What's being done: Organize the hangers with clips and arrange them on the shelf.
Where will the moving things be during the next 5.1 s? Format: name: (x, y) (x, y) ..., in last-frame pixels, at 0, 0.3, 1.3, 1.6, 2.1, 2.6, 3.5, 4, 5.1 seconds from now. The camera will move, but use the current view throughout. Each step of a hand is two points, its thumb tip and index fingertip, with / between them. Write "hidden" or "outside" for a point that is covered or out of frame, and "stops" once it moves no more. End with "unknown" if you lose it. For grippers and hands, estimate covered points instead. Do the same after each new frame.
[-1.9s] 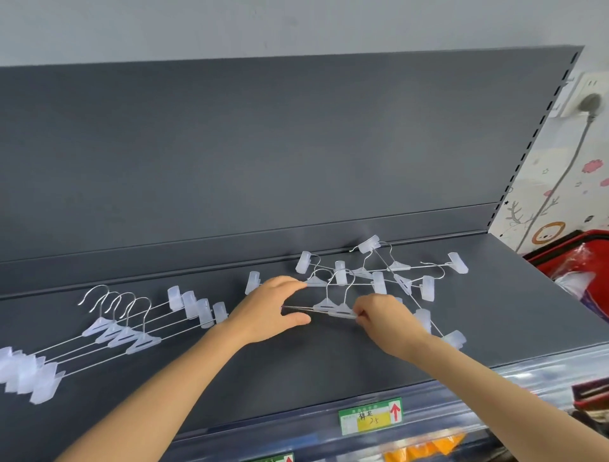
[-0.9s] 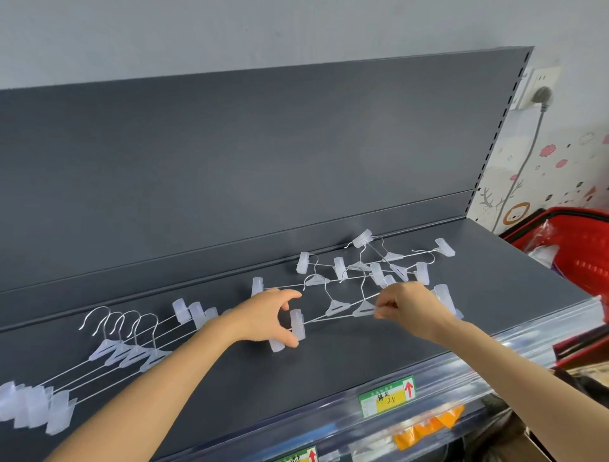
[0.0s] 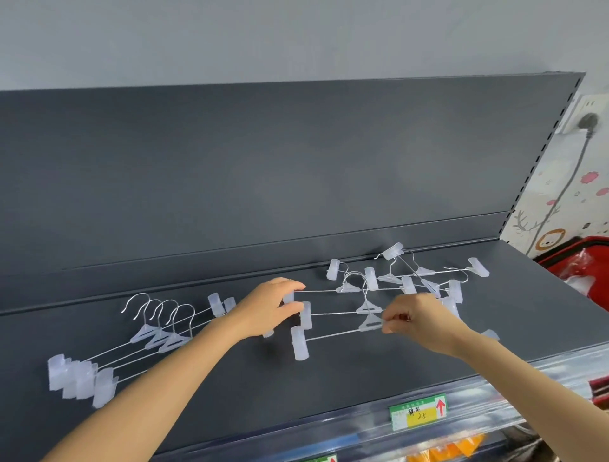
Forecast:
white clip hanger: (372, 323) (305, 322) (224, 351) (218, 354) (218, 356) (213, 357) (188, 362) stops
white clip hanger: (369, 308) (369, 308) (369, 308) (369, 308) (369, 308) (369, 308) (369, 308) (369, 308) (389, 318)
white clip hanger: (348, 288) (348, 288) (348, 288) (348, 288) (348, 288) (348, 288) (348, 288) (348, 288) (369, 311)
left hand: (300, 299)/(306, 283) (216, 302)/(226, 293) (147, 328)/(148, 313) (156, 331)/(155, 313) (139, 322)/(151, 312) (164, 326)/(164, 299) (328, 311)/(323, 272) (368, 313)/(356, 284) (374, 321)/(367, 303)
right hand: (384, 327)/(387, 328) (311, 321)/(319, 327) (219, 349)/(225, 351) (213, 351)/(222, 353) (227, 366)/(233, 366) (207, 346)/(225, 345) (379, 303)/(382, 297) (424, 280)/(421, 281) (413, 280)/(416, 283)

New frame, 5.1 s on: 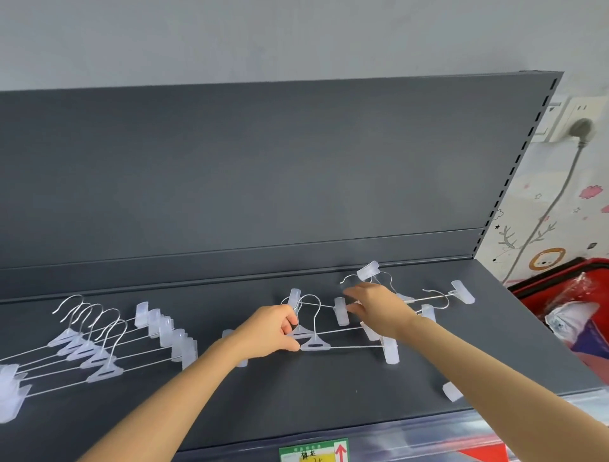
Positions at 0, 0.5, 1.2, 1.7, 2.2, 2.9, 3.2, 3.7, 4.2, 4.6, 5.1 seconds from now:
white clip hanger: (301, 332) (297, 331) (295, 323) (292, 317) (287, 321) (291, 316) (287, 317) (294, 320) (298, 329) stops
white clip hanger: (360, 310) (354, 310) (348, 303) (349, 297) (357, 282) (360, 292) stops
white clip hanger: (402, 298) (402, 298) (387, 293) (387, 288) (397, 281) (397, 290) stops
left hand: (298, 345)/(298, 324) (293, 343)/(294, 330) (283, 322)/(287, 325) (280, 317)/(282, 321) (276, 322)/(280, 324) (280, 318)/(283, 317) (277, 320)/(281, 314) (281, 323)/(287, 322) (282, 329)/(290, 327) (285, 325)/(291, 320) (291, 344)/(292, 332)
right hand: (352, 303)/(357, 306) (357, 305)/(348, 321) (340, 296)/(334, 306) (341, 297)/(336, 300) (353, 284)/(362, 290) (310, 347)/(305, 323) (328, 339)/(320, 329) (332, 334)/(331, 344) (330, 337)/(331, 343) (327, 334)/(326, 338) (341, 364)/(336, 360)

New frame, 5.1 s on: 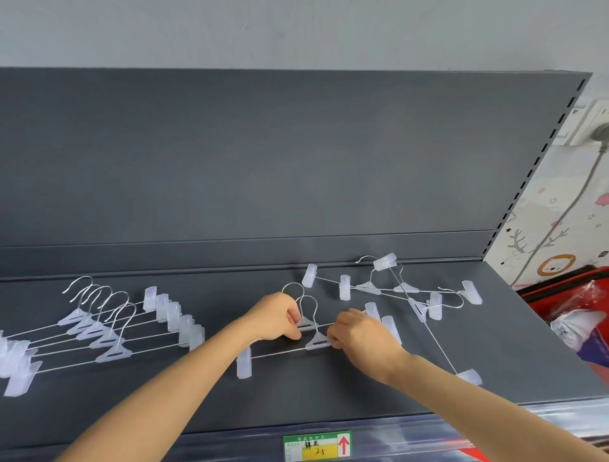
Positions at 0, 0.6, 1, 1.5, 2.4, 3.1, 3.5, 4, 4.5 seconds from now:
white clip hanger: (304, 323) (300, 303) (310, 319) (307, 323) (306, 318) (305, 328) stops
white clip hanger: (418, 309) (418, 309) (418, 309) (418, 309) (418, 309) (418, 309) (418, 309) (424, 307) (467, 274)
left hand: (297, 336)/(298, 324) (294, 313)/(289, 303) (303, 330)/(304, 319) (286, 316)/(298, 321) (286, 327)/(305, 308) (287, 314)/(301, 319) (298, 309)/(303, 304) (349, 294)/(353, 280) (406, 283)/(392, 290)
right hand: (347, 358)/(342, 354) (347, 363)/(342, 359) (348, 351)/(343, 349) (339, 332)/(335, 338) (347, 329)/(341, 336) (343, 332)/(339, 336) (349, 323)/(351, 317) (411, 313)/(416, 305) (453, 282)/(446, 278)

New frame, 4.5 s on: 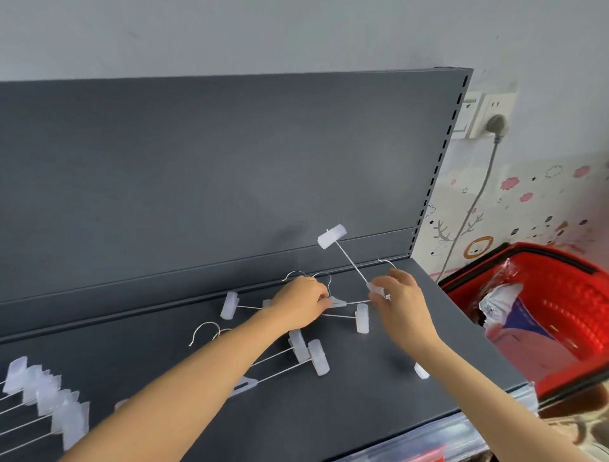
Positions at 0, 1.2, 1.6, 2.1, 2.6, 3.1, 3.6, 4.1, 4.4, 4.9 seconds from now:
white clip hanger: (293, 309) (293, 309) (293, 309) (293, 309) (293, 309) (293, 309) (293, 309) (293, 309) (293, 309) (306, 310)
white clip hanger: (333, 302) (273, 239) (261, 244) (254, 366) (257, 404) (252, 396) stops
white clip hanger: (378, 290) (381, 285) (361, 290) (371, 273) (313, 311) (292, 339) (275, 410) (270, 408) stops
left hand: (331, 298)/(319, 306) (280, 236)/(277, 236) (269, 248)/(267, 239) (267, 361)/(255, 336) (274, 396)/(258, 372) (254, 387)/(247, 366) (190, 366)/(197, 365) (219, 384)/(220, 358) (221, 387)/(220, 365) (221, 386)/(215, 366)
right hand: (375, 292)/(368, 288) (381, 286)/(367, 275) (362, 290)/(354, 285) (371, 269)/(361, 270) (316, 308)/(304, 306) (301, 335)/(286, 336) (289, 411)/(269, 413) (287, 425)/(270, 402) (286, 409)/(272, 397) (311, 303)/(311, 298)

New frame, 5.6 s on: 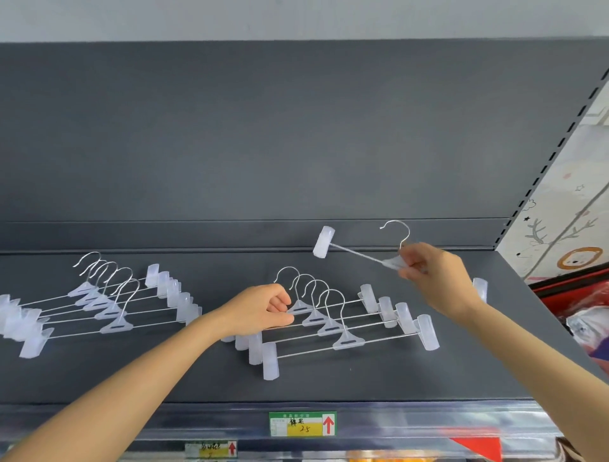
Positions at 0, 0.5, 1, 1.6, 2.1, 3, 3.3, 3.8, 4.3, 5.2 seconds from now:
white clip hanger: (117, 325) (117, 325) (117, 325) (117, 325) (117, 325) (117, 325) (117, 325) (117, 325) (117, 325) (130, 324)
white clip hanger: (316, 318) (316, 318) (316, 318) (316, 318) (316, 318) (365, 290) stops
white clip hanger: (300, 308) (300, 308) (300, 308) (300, 308) (307, 303) (349, 281) stops
white clip hanger: (397, 262) (374, 359) (367, 351) (369, 347) (372, 343) (407, 322) (412, 327) (418, 331) stops
white clip hanger: (331, 327) (331, 327) (331, 327) (331, 327) (331, 327) (379, 297) stops
white clip hanger: (348, 340) (348, 340) (348, 340) (348, 340) (348, 340) (394, 307) stops
left hand: (292, 318)/(292, 305) (295, 320)/(294, 307) (298, 326)/(298, 309) (300, 330)/(303, 309) (313, 329)/(314, 304) (358, 300)/(356, 284) (357, 297)/(355, 279) (306, 305)/(304, 271) (196, 310)/(197, 274) (92, 307)/(107, 276)
right hand: (404, 270)/(399, 260) (384, 359)/(379, 358) (375, 354)/(366, 350) (379, 367)/(373, 351) (378, 365)/(368, 340) (415, 333)/(407, 315) (411, 337)/(408, 311) (363, 340)/(361, 313) (256, 328)/(255, 299) (148, 319)/(146, 313)

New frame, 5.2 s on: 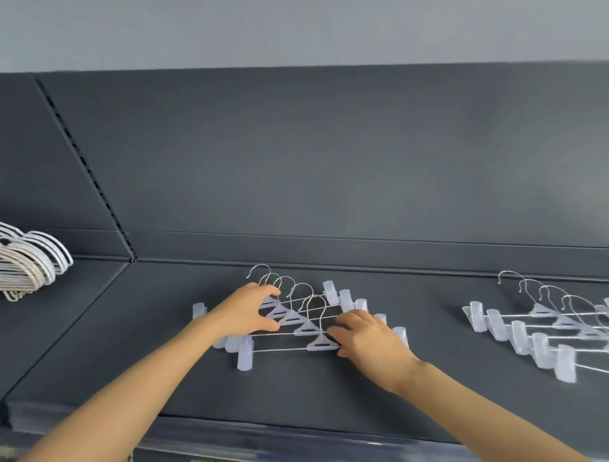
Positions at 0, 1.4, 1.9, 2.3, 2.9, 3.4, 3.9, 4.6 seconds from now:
bunch of white clip hangers: (288, 316) (395, 322) stops
white clip hanger: (323, 343) (435, 361) stops
white clip hanger: (565, 322) (565, 322) (565, 322) (565, 322) (565, 322) (571, 319) (577, 322) (578, 322)
white clip hanger: (598, 369) (598, 369) (598, 369) (598, 369) outside (604, 356) (608, 367) (608, 364)
left hand: (279, 323)/(281, 291) (383, 325)/(385, 294) (439, 322)/(435, 280) (592, 351)/(571, 307) outside/(560, 303) outside/(568, 287) outside/(575, 291) outside/(570, 297)
right hand: (342, 339)/(335, 333) (468, 382)/(451, 367) (488, 368)/(485, 340) outside outside outside outside outside

